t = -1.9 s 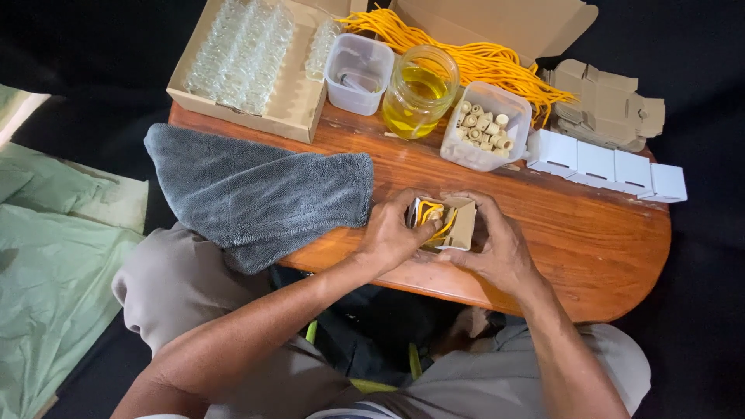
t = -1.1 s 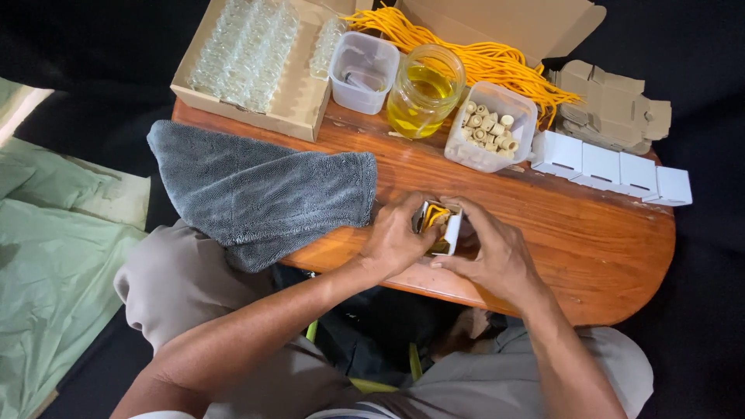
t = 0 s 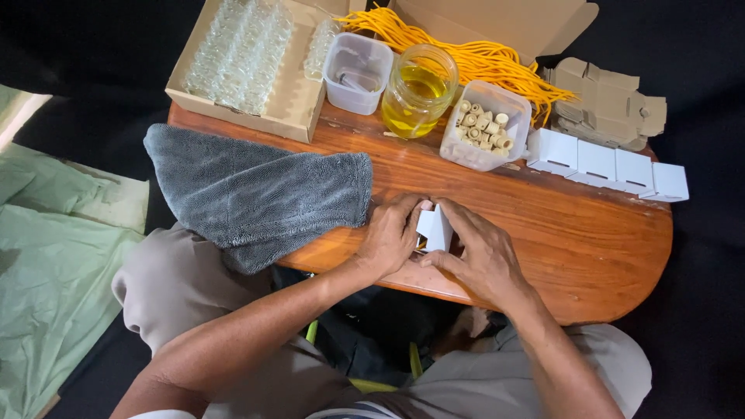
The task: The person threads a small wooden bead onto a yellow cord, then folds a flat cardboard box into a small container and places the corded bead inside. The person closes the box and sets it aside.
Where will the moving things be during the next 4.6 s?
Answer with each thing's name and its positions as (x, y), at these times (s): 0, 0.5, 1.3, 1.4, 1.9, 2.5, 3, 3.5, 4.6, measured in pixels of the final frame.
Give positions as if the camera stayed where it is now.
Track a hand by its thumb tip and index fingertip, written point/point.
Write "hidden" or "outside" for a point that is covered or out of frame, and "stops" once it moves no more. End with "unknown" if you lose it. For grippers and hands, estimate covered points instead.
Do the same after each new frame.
small white cardboard box: (432, 228) (432, 228) (428, 223) (426, 222) (422, 219) (427, 223) (427, 218) (423, 212) (432, 219)
left hand: (422, 203)/(430, 206) (423, 205)/(430, 203) (440, 218)/(434, 189) (440, 219)/(434, 185) (435, 213)/(429, 188) (432, 213)/(432, 190) (419, 208)/(419, 188) (422, 204)/(411, 185) (433, 210)/(415, 193)
right hand: (424, 256)/(437, 198) (424, 256)/(436, 197) (418, 244)/(436, 184) (416, 247)/(441, 183) (410, 242)/(428, 193) (410, 241)/(434, 190) (411, 242)/(458, 186) (427, 239)/(449, 205) (459, 215)/(463, 185)

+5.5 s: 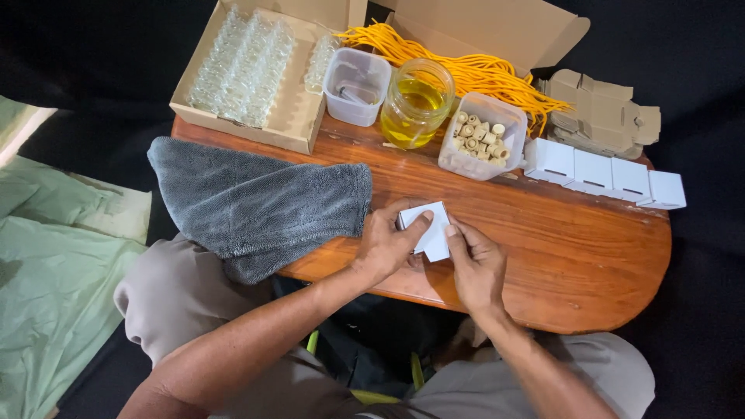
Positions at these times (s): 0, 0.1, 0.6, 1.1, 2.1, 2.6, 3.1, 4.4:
small white cardboard box: (425, 229) (423, 229) (430, 237) stops
left hand: (427, 216)/(431, 208) (422, 212)/(423, 208) (430, 209)/(432, 216) (430, 206)/(427, 226) (443, 209)/(436, 230) (443, 205)/(434, 231) (440, 209)/(433, 232) (442, 212)/(434, 230)
right hand: (450, 227)/(444, 215) (452, 231)/(443, 229) (428, 273)/(431, 207) (436, 259)/(437, 220) (429, 264)/(429, 229) (431, 256)/(424, 223) stops

